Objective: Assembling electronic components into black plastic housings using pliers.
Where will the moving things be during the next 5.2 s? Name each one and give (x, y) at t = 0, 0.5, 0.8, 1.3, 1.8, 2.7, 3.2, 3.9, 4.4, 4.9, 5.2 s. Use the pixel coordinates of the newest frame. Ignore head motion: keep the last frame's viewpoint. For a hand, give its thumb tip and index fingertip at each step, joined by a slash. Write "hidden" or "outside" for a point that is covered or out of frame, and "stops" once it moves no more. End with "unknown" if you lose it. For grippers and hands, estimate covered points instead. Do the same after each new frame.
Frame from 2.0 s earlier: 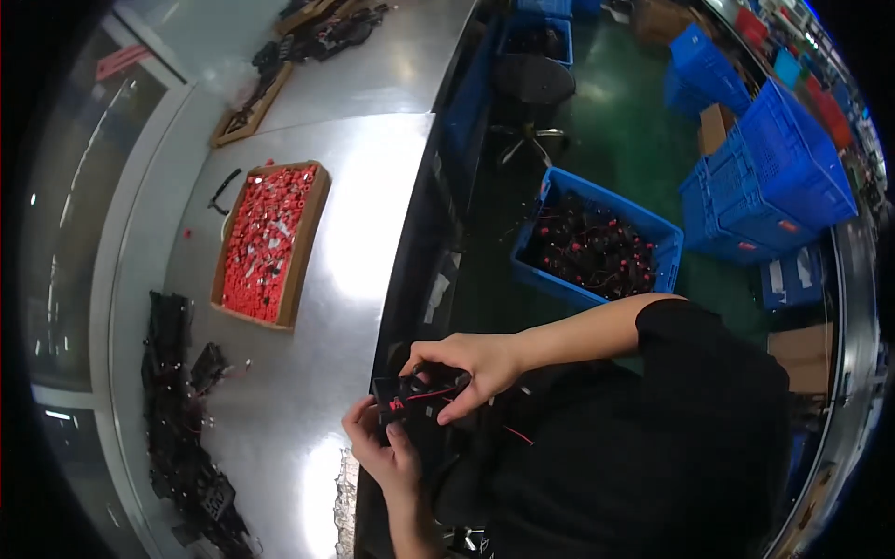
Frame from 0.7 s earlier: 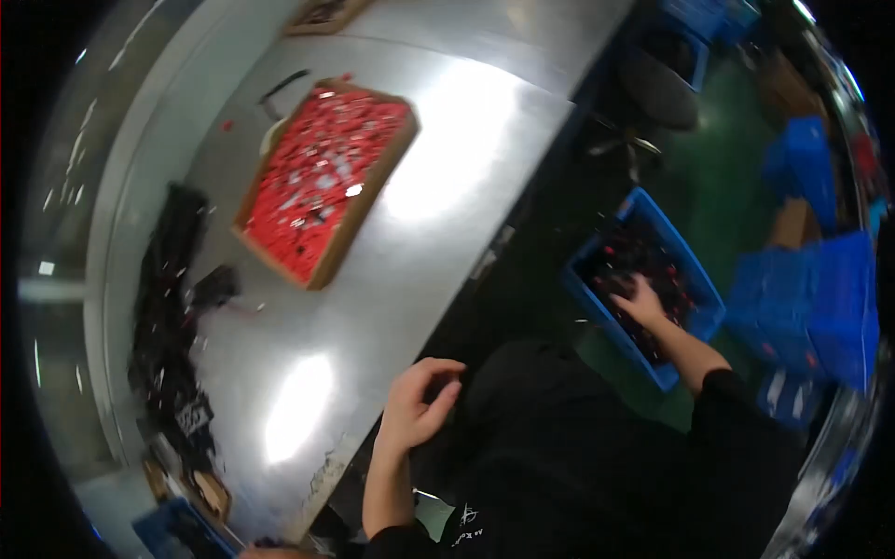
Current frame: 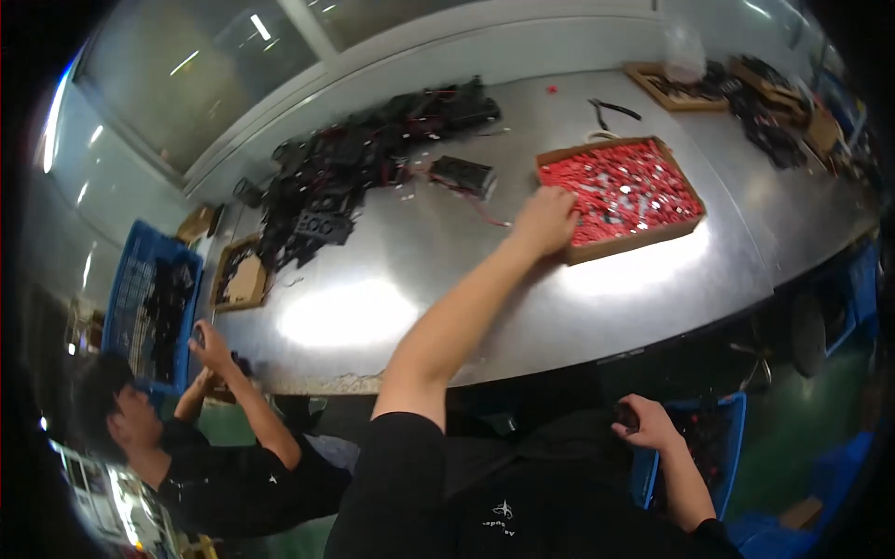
black fan housing with red wires: (323, 226) (315, 226) (337, 229) (335, 258) (405, 347) (392, 244) (415, 257) (422, 245) (450, 246) (456, 254) (457, 259)
black-handled pliers: (625, 416) (634, 433) (615, 414) (608, 218) (597, 192) (619, 212) (646, 200) (486, 277) stops
red connector with metal pins: hidden hidden hidden hidden hidden hidden hidden (495, 224) (482, 242) (474, 251) (476, 252)
left hand: (572, 212)/(568, 199) (351, 239)/(346, 214) (338, 232)/(346, 211) (340, 265)/(329, 257) (369, 317)/(360, 299) (347, 219)/(403, 205) (417, 223)/(460, 217) (414, 229)/(456, 216) (436, 254)/(454, 226) (446, 270)/(451, 238) (453, 272)/(452, 246)
right hand: (618, 430)/(623, 406) (622, 451)/(624, 419) (605, 436)/(588, 402) (596, 201)/(597, 217) (589, 171)/(586, 167) (576, 194)/(577, 171) (598, 186)/(599, 175) (486, 239)/(498, 219) (474, 256)/(482, 236) (470, 263)/(483, 252) (470, 263)/(483, 253)

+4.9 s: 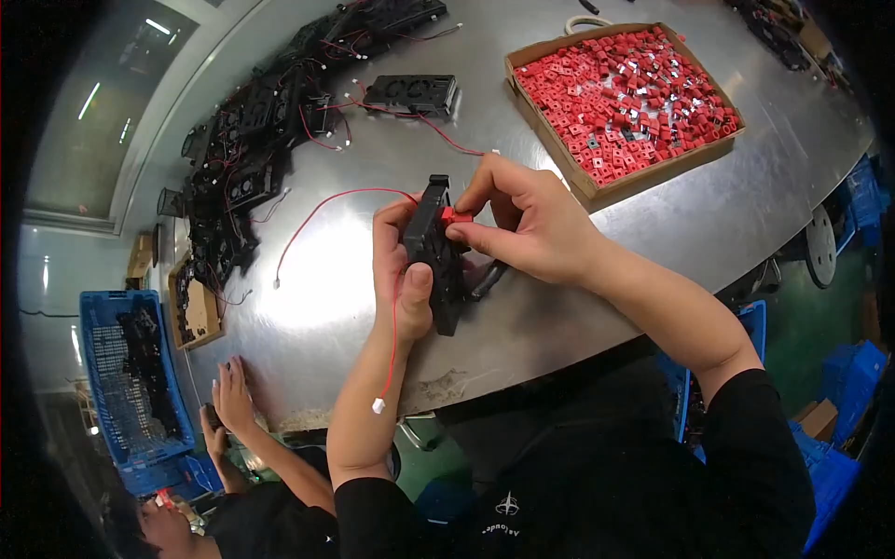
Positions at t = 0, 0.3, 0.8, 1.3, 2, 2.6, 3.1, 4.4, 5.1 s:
black fan housing with red wires: (436, 256) (441, 260) (438, 259) (463, 261) (465, 258) (454, 267) (455, 263) (457, 262) (459, 256)
black-handled pliers: (488, 278) (487, 280) (502, 280) (517, 266) (528, 291) (569, 280) stops
red connector with metal pins: (457, 217) (459, 216) (459, 221) hidden hidden hidden (480, 240) (479, 241) (490, 240)
left hand: (423, 271)/(414, 197) (435, 269)/(418, 208) (449, 267)/(424, 205) (481, 277)/(458, 231) (484, 279)/(467, 227) (431, 282)/(436, 285) (444, 244)/(408, 269) (444, 249)/(447, 232) (493, 269)/(467, 212)
right hand: (456, 238)/(472, 214) (454, 236)/(471, 216) (465, 231)/(462, 214) (485, 226)/(474, 228) (502, 280)/(469, 216) (511, 280)/(493, 223) (506, 282)/(485, 225) (503, 280)/(489, 226) (532, 260)/(501, 206)

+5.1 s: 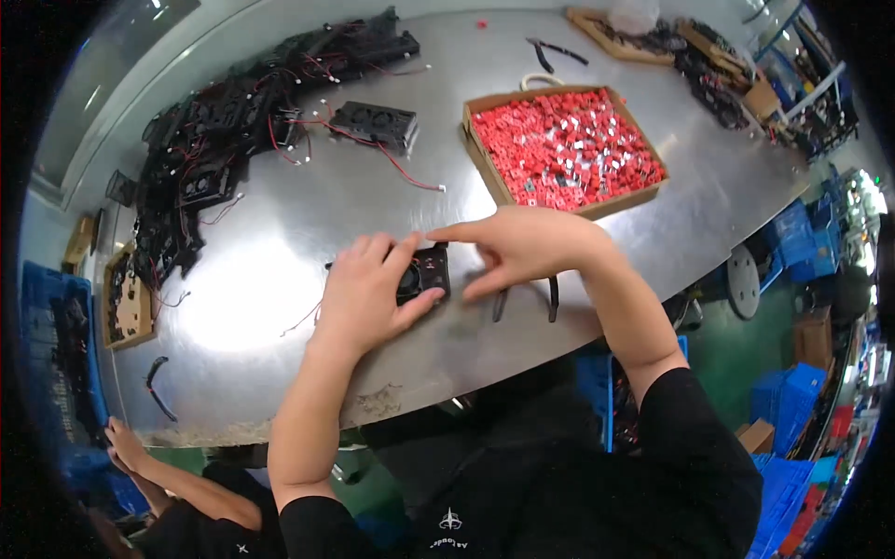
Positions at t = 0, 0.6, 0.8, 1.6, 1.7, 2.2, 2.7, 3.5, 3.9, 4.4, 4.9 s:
black fan housing with red wires: (403, 277) (413, 270) (412, 270) (415, 268) (413, 269) (413, 269) (415, 270) (421, 267) stops
black-handled pliers: (526, 291) (588, 176) (575, 221) (584, 295) (575, 255) stops
small red square plate: hidden hidden hidden (511, 269) (511, 269) (506, 262) (514, 277) (449, 258) (446, 255) stops
left hand: (433, 291)/(414, 236) (454, 295)/(422, 237) (451, 294)/(418, 238) (449, 293)/(419, 237) (449, 294)/(418, 238) (450, 295)/(417, 241) (452, 293)/(415, 244) (463, 294)/(425, 253) (459, 295)/(423, 253) stops
right hand: (472, 283)/(446, 234) (516, 154)/(517, 144) (527, 194)/(527, 185) (539, 247)/(535, 240) (527, 258)/(524, 249) (522, 275)/(514, 258) (522, 278)/(519, 266) (457, 264)/(451, 255) (459, 262)/(453, 255) (459, 269)/(453, 261) (455, 262)/(449, 256)

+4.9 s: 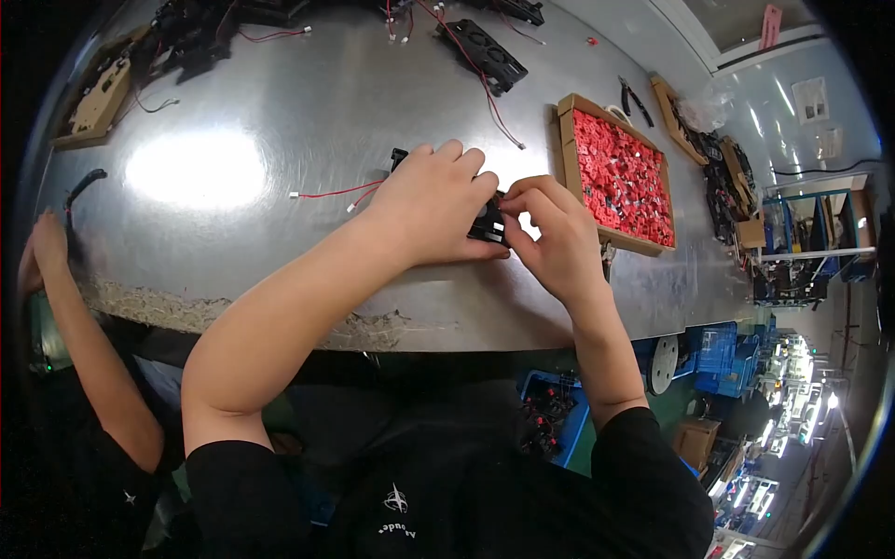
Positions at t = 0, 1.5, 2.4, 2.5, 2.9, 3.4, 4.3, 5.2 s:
red connector with metal pins: hidden (491, 206) (480, 220) stops
left hand: (487, 246)/(477, 189) (479, 246)/(476, 182) (473, 267)/(474, 186) (470, 267)/(474, 185) (474, 263)/(477, 189) stops
right hand: (513, 215)/(514, 206) (594, 199)/(598, 179) (525, 218)/(524, 215) (523, 219)/(523, 216) (530, 206)/(529, 206) (592, 180)/(591, 179) (581, 161)/(588, 161) (569, 154)/(572, 142)

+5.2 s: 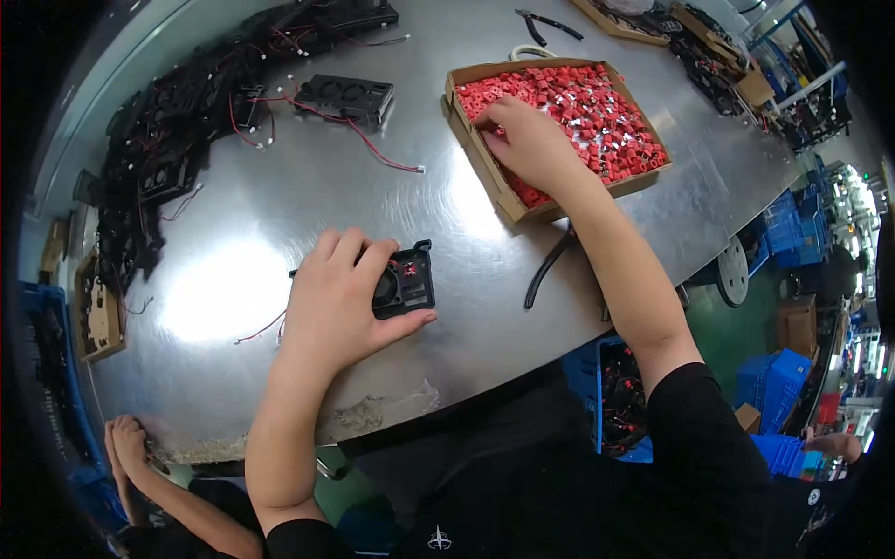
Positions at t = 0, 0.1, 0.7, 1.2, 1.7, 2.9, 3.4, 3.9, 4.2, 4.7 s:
small red square plate: hidden hidden hidden hidden hidden hidden (432, 223) (415, 232) (409, 262) (408, 264)
right hand: (489, 135)/(487, 120) (492, 130)/(491, 117) (451, 210)/(455, 197) (443, 227)/(440, 215) (529, 103)/(530, 92) (494, 134)/(496, 125) (449, 216)/(447, 205) (433, 240)/(425, 230) (430, 268)/(417, 258) (432, 271)/(418, 261)

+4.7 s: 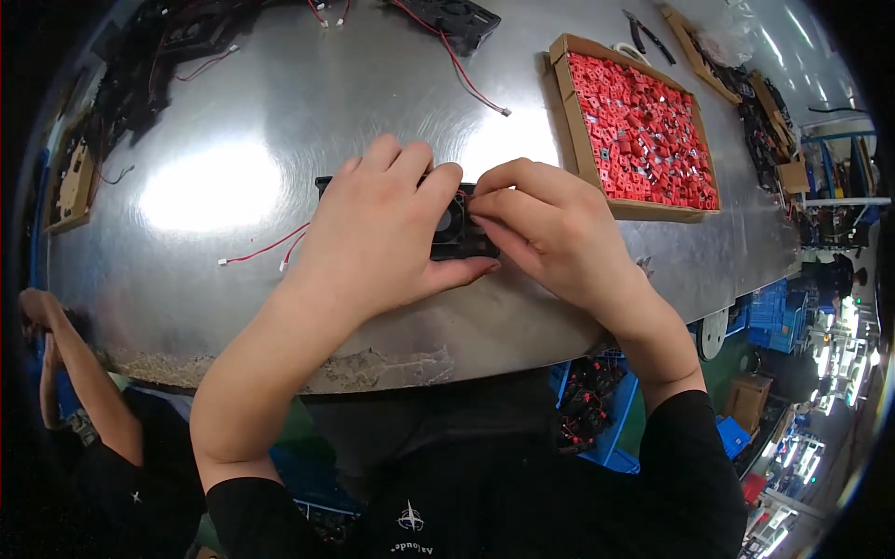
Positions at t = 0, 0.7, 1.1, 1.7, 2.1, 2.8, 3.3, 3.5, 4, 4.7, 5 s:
black fan housing with red wires: (436, 219) (436, 223) (437, 221) (445, 221) (431, 210) (458, 202) (454, 229) (457, 231) (455, 229) (468, 224) (479, 220)
black-handled pliers: (636, 273) (636, 273) (636, 273) (636, 273) (636, 273) (629, 310) (537, 173) (529, 154) (514, 160) (535, 155) (602, 151)
red connector with metal pins: hidden hidden (471, 207) (464, 205) (460, 203) (490, 196) hidden hidden hidden hidden (512, 207)
small red square plate: (470, 207) (469, 210) (471, 207) (464, 205) (460, 203) (490, 196) hidden hidden hidden hidden (512, 207)
left hand: (468, 258)/(447, 182) (459, 261)/(450, 179) (458, 257)/(451, 175) (458, 258)/(453, 183) (453, 245)/(447, 173) (491, 247)/(467, 171) (479, 264)/(472, 190) (476, 260)/(467, 182) (476, 260)/(458, 185) (492, 265)/(489, 182) (504, 257)/(497, 164)
right hand: (492, 224)/(485, 208) (511, 233)/(486, 217) (523, 283)/(572, 253) (456, 311)/(496, 292) (524, 361)/(513, 302) (622, 368)/(623, 237) (502, 186)/(535, 101) (488, 170)/(518, 88) (474, 181)/(499, 94) (509, 175)/(527, 85) (682, 178)/(622, 82)

